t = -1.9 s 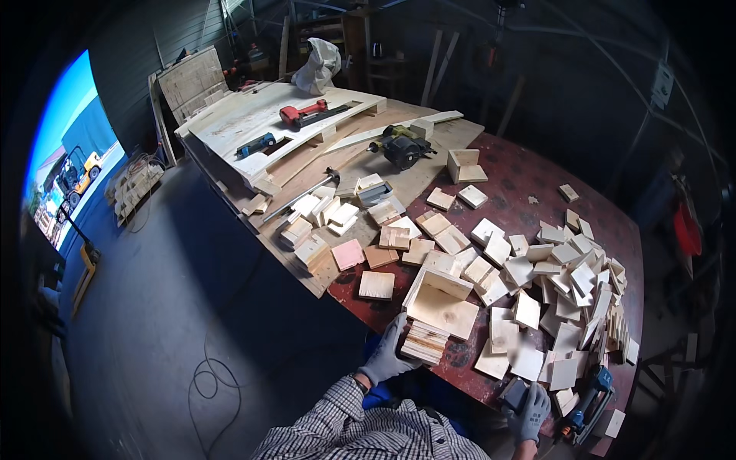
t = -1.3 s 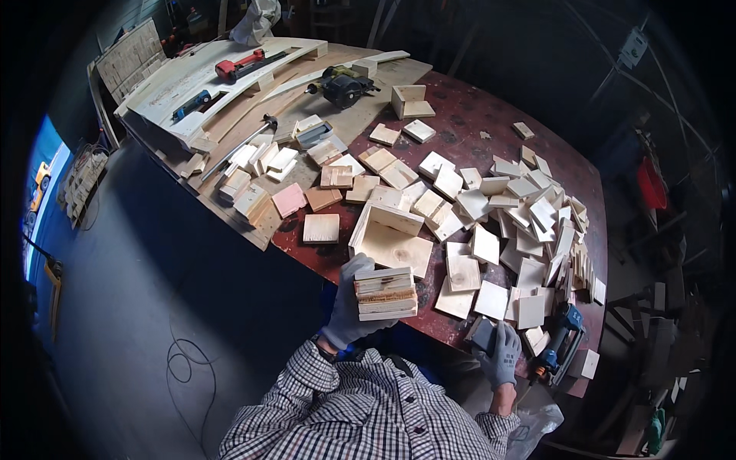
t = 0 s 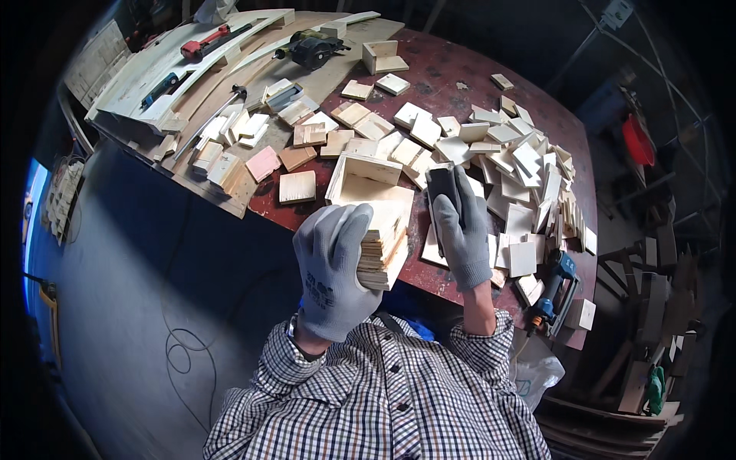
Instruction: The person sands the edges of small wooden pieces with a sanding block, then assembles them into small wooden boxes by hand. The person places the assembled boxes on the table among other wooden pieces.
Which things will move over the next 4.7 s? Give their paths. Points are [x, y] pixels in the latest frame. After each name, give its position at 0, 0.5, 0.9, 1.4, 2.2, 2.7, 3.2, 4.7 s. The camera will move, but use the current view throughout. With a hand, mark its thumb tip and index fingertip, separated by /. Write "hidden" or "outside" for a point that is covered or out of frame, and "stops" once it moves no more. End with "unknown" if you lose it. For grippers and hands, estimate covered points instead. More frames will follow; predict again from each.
layered wooden cube box: [377, 247] [382, 245] [390, 250] [360, 253] [345, 255] [319, 263] [307, 223] [322, 239]
dark gray sanding block: [443, 198] [444, 238] [418, 232] [454, 221] [356, 237] [358, 227] [357, 246] [417, 215]
left hand: [378, 260]/[362, 206] [384, 264]/[371, 189] [389, 266]/[381, 194] [362, 277]/[338, 216] [361, 268]/[323, 211] [316, 259]/[324, 239] [313, 241]/[326, 225] [291, 234]/[321, 224]
right hand: [437, 205]/[456, 173] [442, 235]/[452, 203] [412, 244]/[429, 203] [445, 241]/[468, 199] [348, 276]/[360, 215] [352, 281]/[382, 201] [363, 288]/[370, 226] [408, 247]/[425, 203]

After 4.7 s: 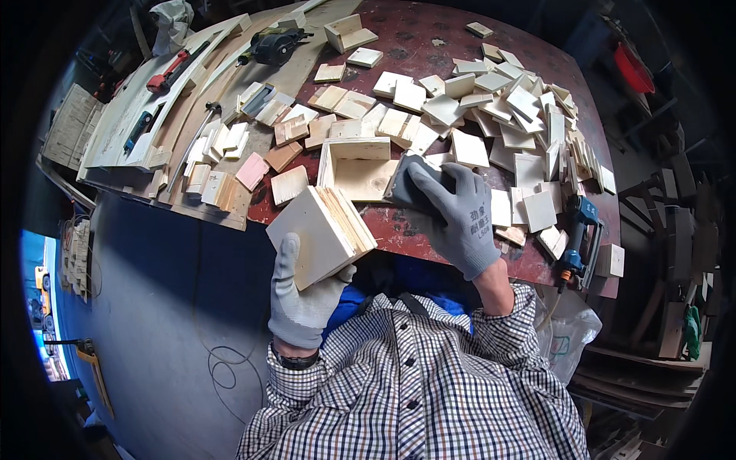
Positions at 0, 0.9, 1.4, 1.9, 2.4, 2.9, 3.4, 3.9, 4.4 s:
layered wooden cube box: [321, 235] [322, 234] [311, 237] [352, 300] [344, 271] [353, 246] [328, 236] [324, 236] [306, 236]
dark gray sanding block: [414, 187] [385, 209] [408, 262] [385, 228] [418, 212] [431, 204] [439, 213] [413, 229] [413, 216]
left hand: [286, 239]/[318, 219] [265, 246]/[315, 208] [313, 284]/[284, 214] [365, 312]/[314, 257] [368, 314]/[290, 232] [363, 271]/[325, 246] [346, 267]/[326, 258] [331, 266]/[331, 259] [320, 262]/[315, 256]
right hand: [412, 224]/[418, 173] [392, 252]/[395, 182] [424, 244]/[397, 217] [403, 233]/[383, 196] [432, 228]/[420, 174] [436, 249]/[443, 171] [432, 257]/[449, 186] [409, 296]/[422, 218] [408, 285]/[427, 202]

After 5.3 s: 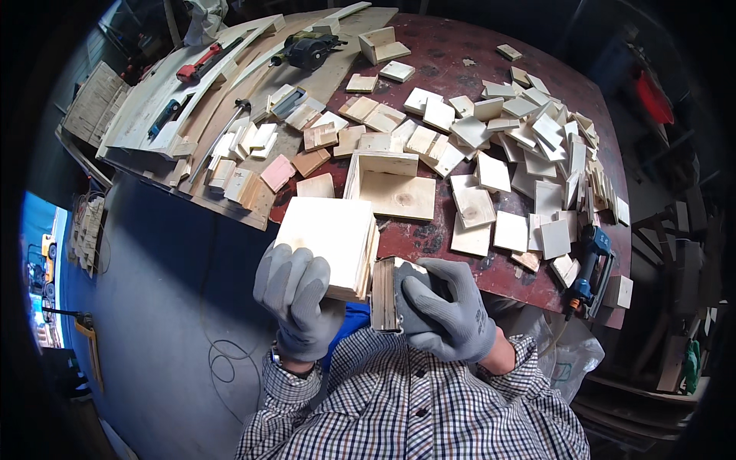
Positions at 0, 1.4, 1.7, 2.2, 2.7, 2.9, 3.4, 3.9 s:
layered wooden cube box: [329, 244] [337, 250] [328, 264] [345, 238] [343, 237] [345, 255] [336, 260] [339, 251]
dark gray sanding block: [403, 297] [410, 251] [361, 229] [377, 263] [361, 263] [422, 215] [417, 241] [420, 244]
left hand: [338, 269]/[326, 264] [359, 276]/[296, 244] [367, 275]/[299, 234] [367, 268]/[321, 225] [357, 265]/[317, 231] [352, 277]/[315, 236] [308, 270]/[323, 250] [305, 259]/[328, 238]
right hand: [406, 347]/[403, 276] [404, 296]/[418, 237] [370, 289]/[369, 218] [385, 302]/[373, 252] [370, 305]/[356, 255] [415, 243]/[424, 194] [415, 270]/[424, 222] [414, 285]/[422, 232]

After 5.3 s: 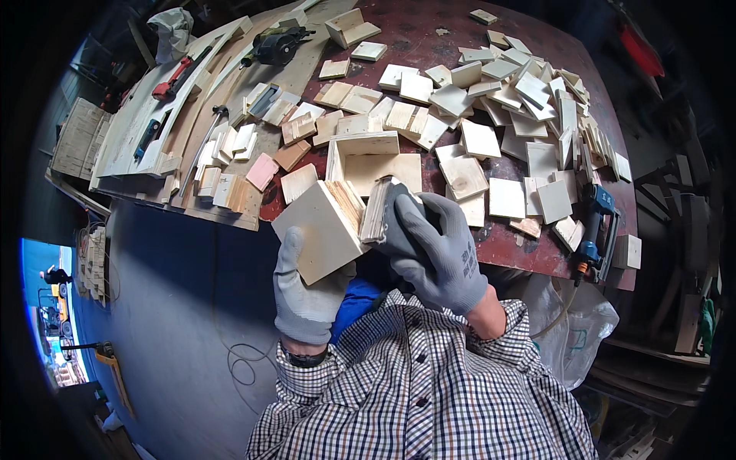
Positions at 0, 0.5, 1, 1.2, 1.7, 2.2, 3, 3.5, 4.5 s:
layered wooden cube box: [323, 231] [334, 226] [341, 223] [346, 221] [350, 237] [325, 231] [320, 226] [347, 246] [348, 220]
dark gray sanding block: [392, 219] [420, 203] [418, 194] [414, 212] [355, 211] [368, 210] [433, 210] [406, 217] [414, 217]
left hand: [285, 232]/[321, 211] [286, 232]/[334, 211] [301, 225]/[340, 203] [314, 228]/[345, 206] [319, 248]/[344, 227] [309, 257]/[328, 231] [265, 260]/[324, 218] [312, 280]/[336, 232] [336, 240]/[322, 210]
right hand: [394, 268]/[403, 203] [407, 239]/[423, 196] [406, 233]/[431, 180] [403, 254]/[431, 190] [377, 257]/[368, 185] [387, 266]/[383, 189] [432, 215]/[434, 180] [420, 225]/[400, 188] [434, 201]/[406, 196]

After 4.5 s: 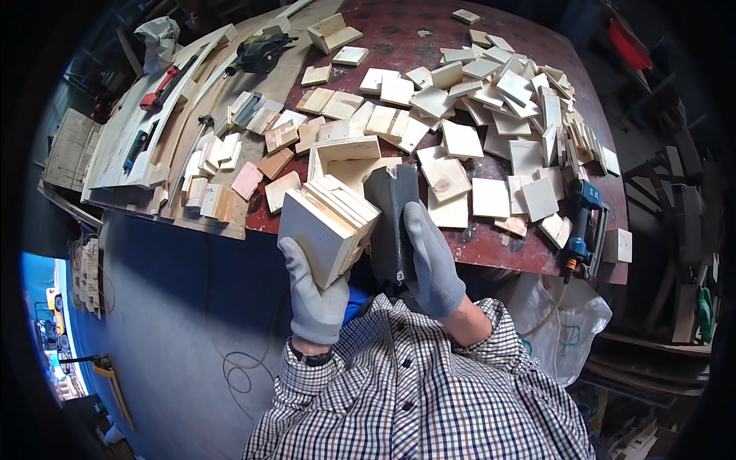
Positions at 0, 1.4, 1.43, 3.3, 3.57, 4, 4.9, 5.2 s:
layered wooden cube box: [328, 228] [289, 218] [287, 219] [313, 232] [298, 218] [322, 231] [320, 207] [313, 232]
dark gray sanding block: [392, 223] [352, 218] [352, 222] [367, 221] [380, 254] [362, 230] [340, 252] [429, 212]
left hand: [315, 248]/[303, 219] [270, 228]/[302, 193] [274, 228]/[300, 192] [303, 256]/[294, 230] [289, 237]/[268, 215] [303, 234]/[309, 212] [319, 237]/[317, 210] [260, 232]/[307, 209]
right hand: [411, 206]/[385, 201] [358, 214]/[357, 176] [351, 223]/[356, 178] [380, 213]/[365, 186] [394, 240]/[375, 211] [371, 265]/[361, 220] [357, 275]/[333, 254] [427, 230]/[437, 190]

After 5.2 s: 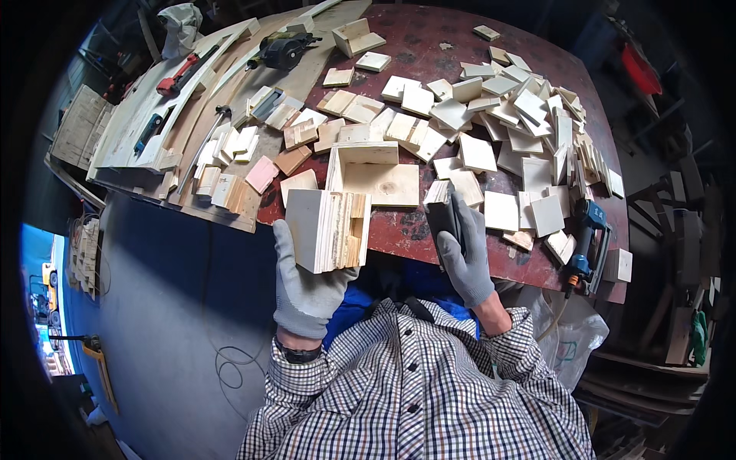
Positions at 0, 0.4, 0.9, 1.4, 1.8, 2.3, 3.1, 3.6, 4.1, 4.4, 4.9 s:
layered wooden cube box: [328, 230] [344, 235] [306, 229] [290, 228] [327, 210] [346, 234] [297, 202] [320, 224] [323, 228] [321, 225] [337, 204]
dark gray sanding block: [443, 219] [399, 223] [417, 231] [415, 239] [414, 237] [420, 230] [412, 236] [410, 195] [415, 178] [368, 212] [338, 254]
left hand: [275, 226]/[324, 208] [345, 255]/[299, 228] [264, 236]/[300, 204] [273, 235]/[331, 210] [282, 231]/[338, 206] [309, 261]/[352, 223] [303, 225]/[309, 198] [294, 240]/[330, 211] [307, 244]/[327, 219] [309, 248]/[325, 223] [312, 251]/[342, 220]
right hand: [439, 236]/[451, 198] [414, 213]/[405, 187] [444, 235]/[411, 211] [430, 262]/[418, 222] [419, 276]/[423, 216] [415, 262]/[456, 212] [421, 247]/[405, 210] [401, 232]/[419, 182] [405, 213]/[422, 165] [373, 243]/[379, 196] [356, 271]/[339, 244]

